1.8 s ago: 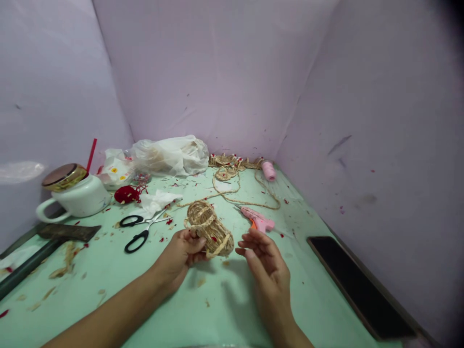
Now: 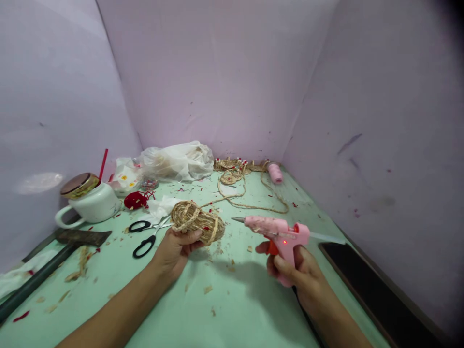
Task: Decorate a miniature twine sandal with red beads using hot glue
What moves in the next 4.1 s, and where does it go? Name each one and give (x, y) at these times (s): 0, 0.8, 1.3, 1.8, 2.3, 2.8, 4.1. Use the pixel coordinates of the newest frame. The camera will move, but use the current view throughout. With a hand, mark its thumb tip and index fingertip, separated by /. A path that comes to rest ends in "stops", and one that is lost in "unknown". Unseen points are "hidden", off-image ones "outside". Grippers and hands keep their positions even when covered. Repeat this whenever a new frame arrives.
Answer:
miniature twine sandal: (198, 222) (199, 225) (199, 223) (201, 226) (219, 240) (223, 255) (227, 262)
pink hot glue gun: (281, 237) (270, 242) (271, 242) (276, 219) (278, 224) stops
left hand: (203, 232)/(200, 218) (206, 232)/(203, 222) (203, 232)/(201, 220) (205, 235)/(203, 220) (197, 240)/(196, 212) (218, 251)/(223, 247) (221, 252)/(227, 258)
right hand: (274, 255)/(265, 246) (262, 261)/(263, 265) (265, 262)/(263, 264) (278, 224)/(285, 234) (232, 250)/(237, 241) (233, 254)/(234, 244) (238, 261)/(233, 246)

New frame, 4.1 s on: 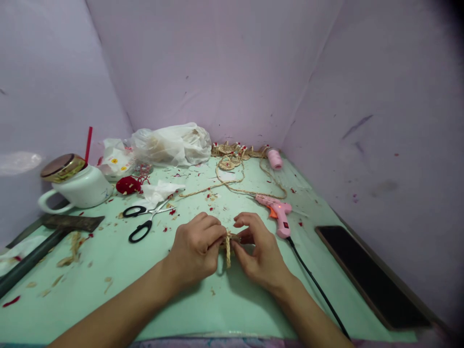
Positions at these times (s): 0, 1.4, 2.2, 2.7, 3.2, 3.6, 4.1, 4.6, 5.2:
miniature twine sandal: (226, 246) (225, 244) (215, 237) (214, 238) (217, 239) (220, 241) (213, 239) (218, 241) (228, 251)
left hand: (220, 236)/(227, 241) (216, 237)/(224, 241) (193, 212)/(197, 206) (188, 237)/(202, 215) (209, 249)/(215, 230) (210, 247)/(215, 235) (191, 245)/(200, 205) (209, 253)/(217, 218) (204, 243)/(227, 205)
right hand: (237, 244)/(232, 230) (237, 243)/(227, 234) (252, 231)/(248, 223) (229, 249)/(230, 213) (220, 252)/(216, 212) (221, 252)/(217, 217) (232, 236)/(237, 213) (241, 226)/(241, 213) (228, 258)/(221, 242)

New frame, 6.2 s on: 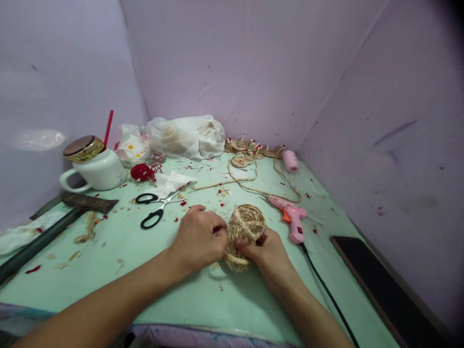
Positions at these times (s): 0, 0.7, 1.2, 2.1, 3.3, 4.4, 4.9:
miniature twine sandal: (244, 237) (236, 226) (230, 217) (234, 219) (237, 242) stops
pink hot glue gun: (291, 213) (291, 213) (291, 213) (291, 213) (290, 210) (258, 202) (273, 202)
left hand: (220, 231)/(225, 239) (228, 224)/(221, 224) (221, 216)/(218, 216) (225, 224)/(219, 220) (219, 218)/(216, 224) (231, 222)/(232, 226) (232, 222)/(230, 230)
right hand: (233, 243)/(234, 234) (257, 217)/(244, 218) (248, 241)/(247, 226) (257, 227)/(250, 222) (285, 220)/(296, 230) (242, 221)/(245, 213) (255, 213)/(255, 212)

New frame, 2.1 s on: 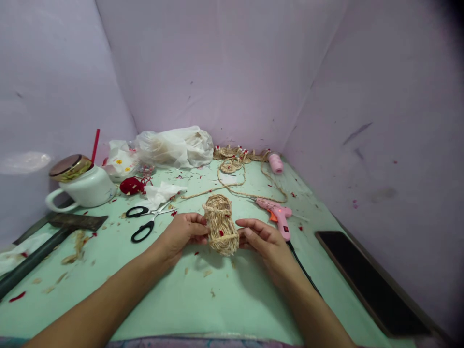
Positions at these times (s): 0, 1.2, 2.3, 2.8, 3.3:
miniature twine sandal: (221, 225) (226, 247) (228, 244) (227, 245) (229, 248)
pink hot glue gun: (277, 212) (276, 211) (246, 206) (259, 204) (269, 221)
left hand: (213, 231)/(208, 227) (208, 225)/(206, 231) (220, 228)/(222, 231) stops
right hand: (242, 230)/(237, 226) (272, 221)/(283, 230) (230, 226)/(234, 218) (241, 217)/(243, 216) (252, 234)/(255, 239)

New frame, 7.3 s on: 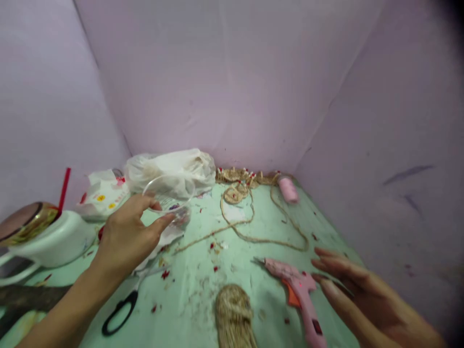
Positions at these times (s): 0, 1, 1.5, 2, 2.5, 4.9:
clear plastic cup of beads: (168, 206) (214, 274) (210, 269) (217, 270) (217, 268) (212, 251)
left hand: (171, 214)/(158, 212) (209, 278)/(206, 229) (206, 270)/(203, 232) (205, 279)/(204, 237) (207, 281)/(203, 236) (199, 256)/(196, 227)
right hand: (323, 284)/(322, 265) (240, 273)/(233, 239) (240, 257)/(220, 252) unknown

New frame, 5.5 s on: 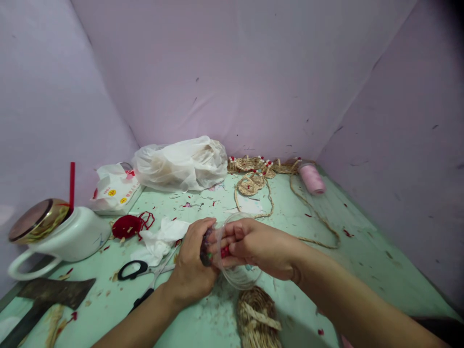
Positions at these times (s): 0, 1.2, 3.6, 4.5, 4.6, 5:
clear plastic cup of beads: (231, 250) (230, 251) (232, 259) (218, 257) (227, 266) (219, 280)
left hand: (217, 254)/(213, 223) (218, 253)/(213, 223) (218, 263)/(211, 226) (214, 256)/(196, 217) (199, 240)/(201, 217) (198, 225)/(219, 227)
right hand: (230, 260)/(215, 244) (227, 264)/(211, 245) (218, 270)/(202, 276) (238, 250)/(266, 275) (247, 248)/(278, 266) (237, 267)/(255, 283)

